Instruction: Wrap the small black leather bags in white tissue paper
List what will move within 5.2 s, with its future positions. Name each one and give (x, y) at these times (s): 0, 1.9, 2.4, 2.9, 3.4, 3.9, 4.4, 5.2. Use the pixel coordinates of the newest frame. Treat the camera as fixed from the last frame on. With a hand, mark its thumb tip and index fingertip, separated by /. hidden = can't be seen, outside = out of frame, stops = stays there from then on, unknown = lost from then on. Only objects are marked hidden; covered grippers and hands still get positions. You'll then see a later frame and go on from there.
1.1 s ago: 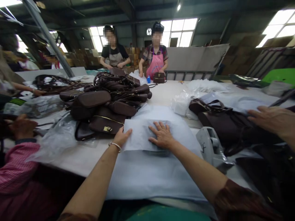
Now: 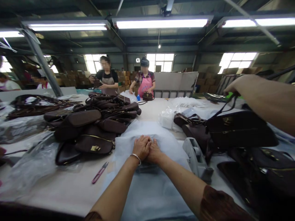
white tissue paper sheet: (144, 153) (149, 159) (149, 159) (149, 159) (149, 159) (149, 159) (151, 165) (150, 163)
left hand: (150, 142)/(150, 137) (158, 155)/(153, 142) (156, 155)/(152, 141) (157, 155)/(152, 141) stops
right hand: (141, 155)/(139, 139) (168, 208)/(167, 209) unknown

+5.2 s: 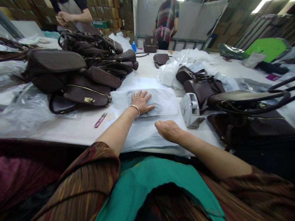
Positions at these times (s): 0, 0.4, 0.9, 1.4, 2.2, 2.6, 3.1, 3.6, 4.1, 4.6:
white tissue paper sheet: (146, 110) (144, 109) (147, 109) (145, 106) (140, 99) (141, 103) (135, 102) (136, 100) (139, 98) (144, 97)
left hand: (155, 106)/(151, 95) (155, 106)/(151, 95) (155, 106)/(150, 95) (154, 106)/(150, 95) (134, 94)/(136, 93) (122, 123)/(129, 106) (102, 104)/(103, 111) (104, 99)/(100, 96) (144, 107)/(146, 99) (144, 107)/(146, 99)
right hand: (159, 128)/(158, 129) (157, 144)/(152, 130) (158, 133)/(152, 129) (157, 127)/(156, 127) (147, 95)/(148, 98) (147, 96)/(149, 98) (147, 94)/(148, 96) (146, 95)/(149, 97) (155, 100)/(156, 95) (169, 98)/(171, 102)

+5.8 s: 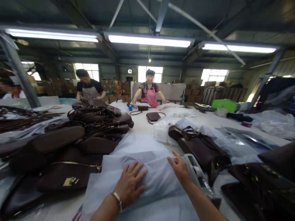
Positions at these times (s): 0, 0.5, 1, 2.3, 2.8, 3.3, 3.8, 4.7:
white tissue paper sheet: (141, 179) (138, 173) (140, 178) (133, 177) (136, 176) (138, 176) stops
left hand: (142, 188)/(148, 170) (144, 190)/(148, 171) (146, 187)/(148, 170) (126, 161)/(124, 164) (126, 162)/(125, 163) (140, 170)/(138, 163) (138, 164)/(136, 165) (136, 163)/(135, 162)
right hand: (170, 157)/(172, 151) (170, 156)/(170, 152) (150, 160)/(148, 154) (139, 164)/(140, 157) (146, 163)/(146, 164) (146, 161)/(146, 163) (147, 160)/(147, 161) (148, 162)/(147, 162)

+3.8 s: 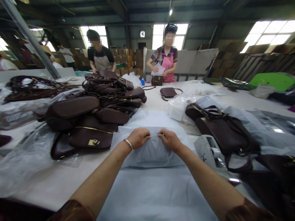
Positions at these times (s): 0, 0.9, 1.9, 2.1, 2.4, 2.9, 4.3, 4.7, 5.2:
clear tape strip: hidden hidden hidden hidden hidden (224, 152) (177, 155) (161, 133) (160, 133)
left hand: (150, 138)/(149, 138) (149, 136)/(147, 135) (159, 150)/(161, 139) (160, 150)/(161, 140) (160, 150)/(162, 139) (159, 148)/(161, 139) (160, 149)/(161, 139) stops
right hand: (159, 135)/(159, 136) (160, 137)/(159, 136) (166, 138)/(166, 137) (177, 133)/(178, 134) (164, 147)/(162, 138) (225, 154)/(220, 152) (185, 168)/(177, 150) (165, 144)/(160, 134) (165, 144)/(159, 134)

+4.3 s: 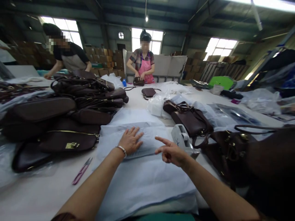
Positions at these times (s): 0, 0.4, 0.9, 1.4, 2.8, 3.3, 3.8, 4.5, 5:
clear tape strip: (154, 142) (142, 127) (142, 128) (143, 127) (139, 125) stops
clear tape strip: hidden hidden hidden hidden (179, 129) (189, 144) (197, 152) (134, 141) (122, 129)
left hand: (142, 141)/(143, 133) (142, 142)/(143, 132) (142, 142)/(142, 132) (142, 142)/(143, 132) (126, 133)/(127, 126) (125, 134)/(126, 127) (125, 133)/(126, 126) (126, 135)/(126, 127) (126, 137)/(125, 127)
right hand: (160, 150)/(156, 139) (146, 136)/(142, 129) (146, 136)/(141, 129) (143, 134)/(141, 128) (177, 134)/(176, 129) (194, 147)/(192, 148) (199, 157)/(200, 161) (139, 150)/(136, 137) (127, 137)/(125, 131)

